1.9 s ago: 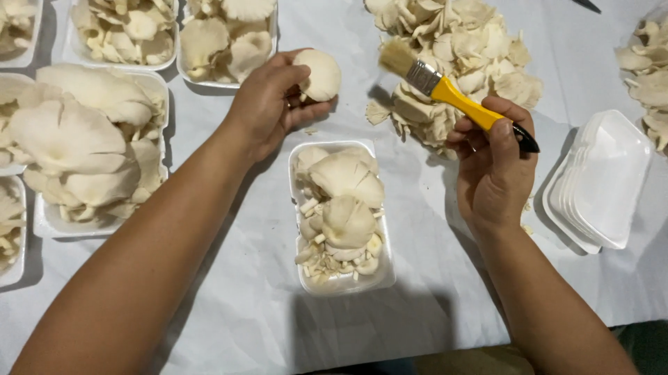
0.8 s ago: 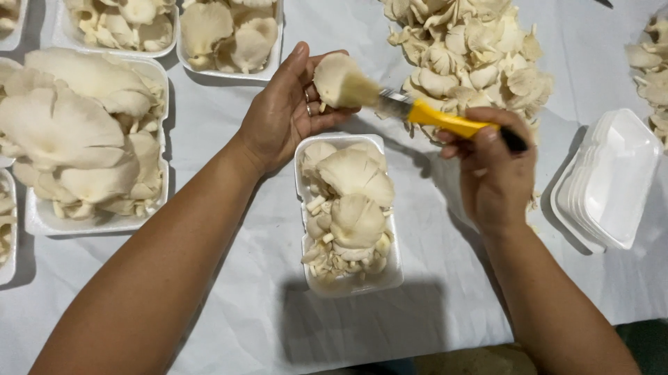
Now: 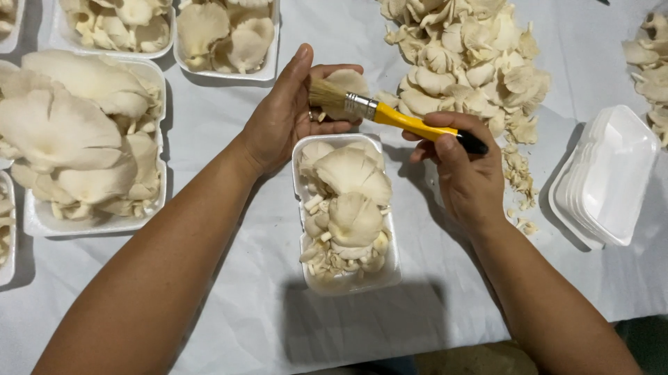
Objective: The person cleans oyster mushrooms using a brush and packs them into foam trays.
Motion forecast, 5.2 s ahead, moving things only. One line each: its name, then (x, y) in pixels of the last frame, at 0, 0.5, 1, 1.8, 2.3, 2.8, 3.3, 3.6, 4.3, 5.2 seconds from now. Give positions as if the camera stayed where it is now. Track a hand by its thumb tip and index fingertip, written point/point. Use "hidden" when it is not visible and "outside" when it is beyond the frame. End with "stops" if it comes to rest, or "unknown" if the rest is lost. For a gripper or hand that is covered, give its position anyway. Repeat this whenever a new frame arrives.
yellow-handled brush: (397, 118) (454, 91) (424, 111) (456, 101) (453, 105) (467, 99) (501, 87) (517, 76) (479, 87) (424, 119)
round oyster mushroom: (345, 92) (337, 89) (335, 88) (330, 80) (332, 76) (348, 154) (364, 226) (372, 267) stops
small fan-shaped oyster mushroom: (385, 104) (385, 104) (385, 104) (385, 104) (385, 104) (385, 104) (385, 104) (373, 96) (345, 75) (335, 88)
left hand: (306, 50)/(363, 72) (300, 47)/(352, 68) (298, 47)/(354, 69) (301, 51)/(335, 58) (340, 75)/(335, 73) (420, 261)/(425, 257) (413, 250)/(415, 260) (354, 142)/(375, 123) (335, 67)/(346, 61) (335, 83)/(336, 75)
right hand: (446, 137)/(432, 121) (504, 116)/(495, 101) (471, 119)/(460, 109) (503, 113)/(495, 106) (501, 113)/(489, 108) (518, 110)/(505, 105) (558, 105)/(543, 99) (573, 102)/(554, 94) (540, 107)/(517, 97) (473, 130)/(459, 120)

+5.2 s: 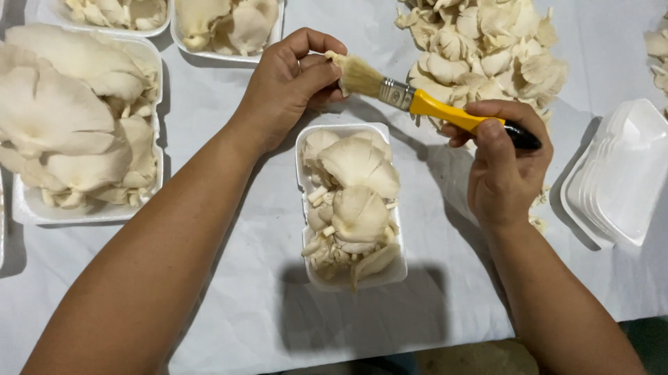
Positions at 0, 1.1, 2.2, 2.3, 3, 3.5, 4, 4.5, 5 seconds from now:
yellow-handled brush: (436, 108) (433, 120) (458, 119) (440, 121) (476, 107) (477, 109) (479, 109) (519, 75) (472, 95)
small fan-shaped oyster mushroom: (342, 73) (348, 72) (349, 69) (347, 70) (362, 73) (368, 125) (375, 176) (381, 226) (381, 226)
left hand: (342, 67)/(343, 58) (342, 66)/(343, 58) (342, 63)/(341, 55) (341, 64)/(343, 55) (362, 61)/(361, 57) (441, 201)/(430, 235) (375, 231)/(384, 263) (348, 145)/(351, 169) (365, 68)/(349, 99)
right hand: (488, 121)/(473, 111) (473, 144)/(466, 130) (501, 148)/(493, 133) (480, 155)/(475, 138) (516, 125)/(504, 117) (522, 127)/(507, 117) (525, 127)/(509, 117) (561, 120)/(556, 95) (508, 125)/(497, 110)

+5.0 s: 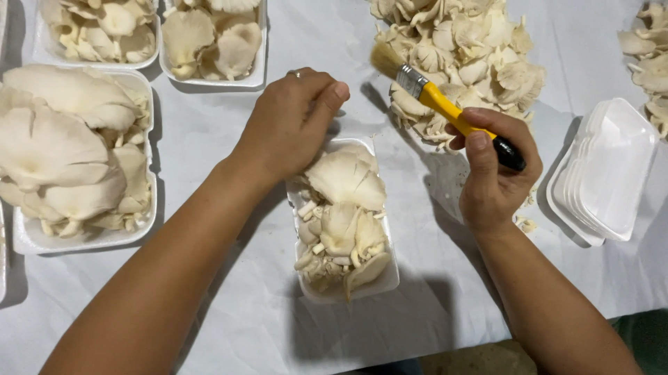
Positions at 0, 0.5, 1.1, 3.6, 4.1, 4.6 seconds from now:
yellow-handled brush: (445, 105) (412, 116) (370, 124) (359, 130) (359, 129) (369, 123)
left hand: (341, 86)/(330, 115) (277, 55)/(322, 79) (313, 92)/(320, 77) (312, 99)/(323, 92) (312, 98)/(323, 92) (320, 90)/(332, 87)
right hand: (479, 132)/(470, 118) (446, 136)/(433, 118) (402, 153)/(396, 127) unknown

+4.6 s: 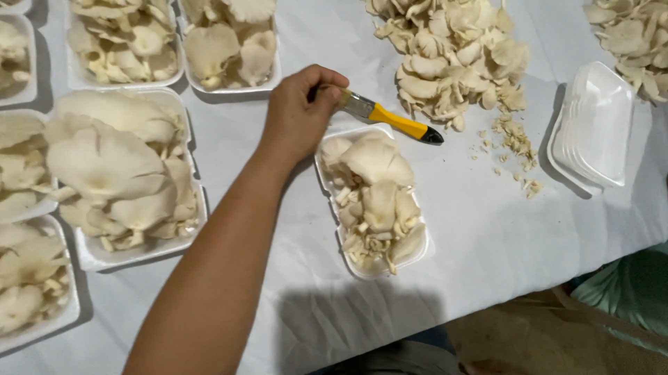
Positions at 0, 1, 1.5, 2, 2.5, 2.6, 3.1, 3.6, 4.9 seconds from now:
yellow-handled brush: (384, 116) (448, 132) (442, 140) (446, 144) (450, 138) (451, 137) (473, 113) (481, 103) (479, 128)
small curved-stem oyster mushroom: hidden hidden hidden hidden (376, 57) (354, 89) (354, 77) (368, 79) hidden
left hand: (336, 93)/(346, 89) (369, 12)/(354, 41) (388, 2)/(395, 4) (366, 50)/(368, 44) (352, 62)/(346, 65) (331, 86)/(330, 88) (337, 94)/(337, 76) (343, 92)/(353, 79) (406, 263)/(410, 265)

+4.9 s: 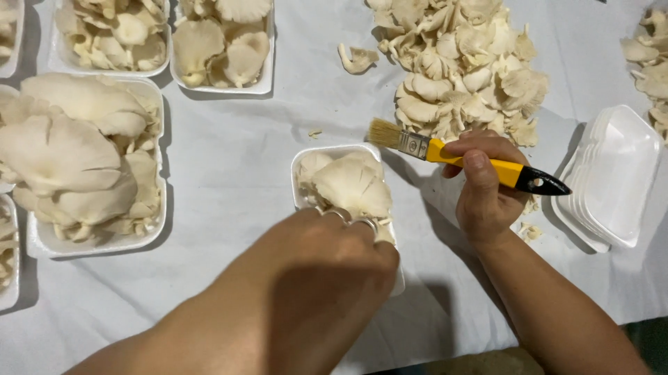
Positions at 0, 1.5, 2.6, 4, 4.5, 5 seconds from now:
yellow-handled brush: (466, 159) (445, 160) (432, 150) (452, 149) stops
small curled oyster mushroom: (357, 59) (347, 120) (337, 106) hidden hidden hidden
left hand: (354, 294)/(357, 298) (335, 124)/(348, 106) (328, 112)/(337, 80) (391, 236)/(391, 245) (372, 222)/(380, 227) (353, 230)/(370, 218)
right hand: (476, 153)/(456, 151) (467, 170)/(446, 157) (447, 165)/(433, 150) (461, 153)/(449, 143) stops

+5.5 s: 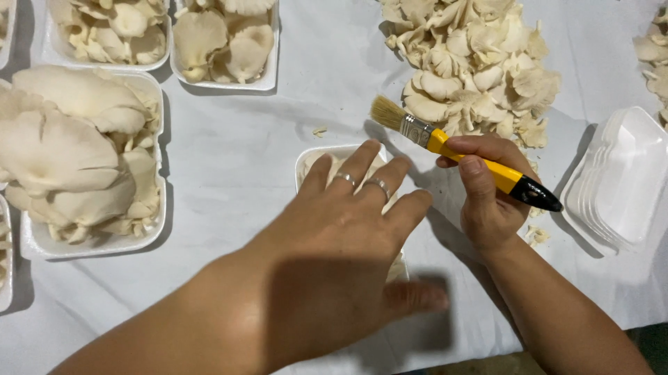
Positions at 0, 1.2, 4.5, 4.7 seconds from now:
yellow-handled brush: (463, 154) (461, 156) (510, 131) (505, 163)
left hand: (441, 294)/(418, 199) (365, 267)/(385, 195) unknown
right hand: (472, 158)/(457, 146) (470, 160)/(452, 146) (542, 129)/(530, 123) (540, 178)/(522, 162)

